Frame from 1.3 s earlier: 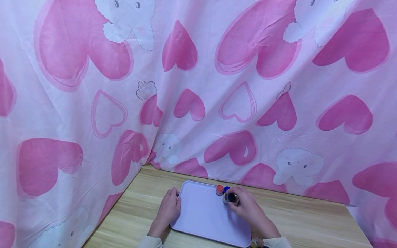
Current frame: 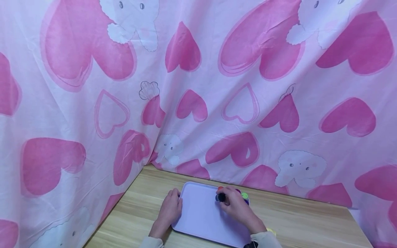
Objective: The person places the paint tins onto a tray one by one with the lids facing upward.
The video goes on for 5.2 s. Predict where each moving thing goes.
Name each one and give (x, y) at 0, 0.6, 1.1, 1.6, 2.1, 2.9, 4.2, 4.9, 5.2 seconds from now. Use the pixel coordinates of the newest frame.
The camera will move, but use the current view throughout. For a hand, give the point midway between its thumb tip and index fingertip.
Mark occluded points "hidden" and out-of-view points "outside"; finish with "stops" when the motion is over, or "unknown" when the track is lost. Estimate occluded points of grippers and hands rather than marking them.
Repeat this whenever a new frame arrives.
right hand: (219, 201) (219, 200) (219, 200) (220, 200) (220, 200) (232, 202) (259, 218) (262, 229) (264, 234)

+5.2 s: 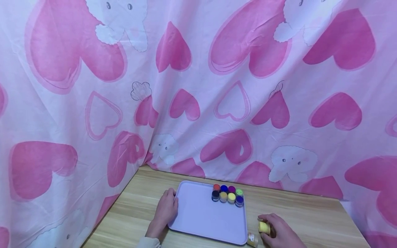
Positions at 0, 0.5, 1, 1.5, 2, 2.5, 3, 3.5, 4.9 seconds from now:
yellow paint tin: (264, 228) (263, 224) (260, 219) (251, 213) (245, 208) (241, 207) stops
right hand: (259, 229) (261, 227) (258, 222) (249, 215) (243, 209) (240, 210) (239, 206) (247, 212) (250, 243)

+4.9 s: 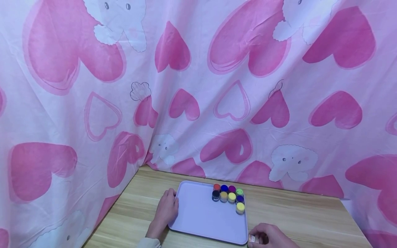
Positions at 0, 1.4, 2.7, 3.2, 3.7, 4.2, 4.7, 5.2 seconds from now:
tan paint tin: (254, 240) (252, 228) (241, 211) (235, 210) (232, 208) stops
right hand: (251, 243) (251, 228) (237, 213) (231, 213) (229, 212) (233, 212) (237, 211) (239, 207)

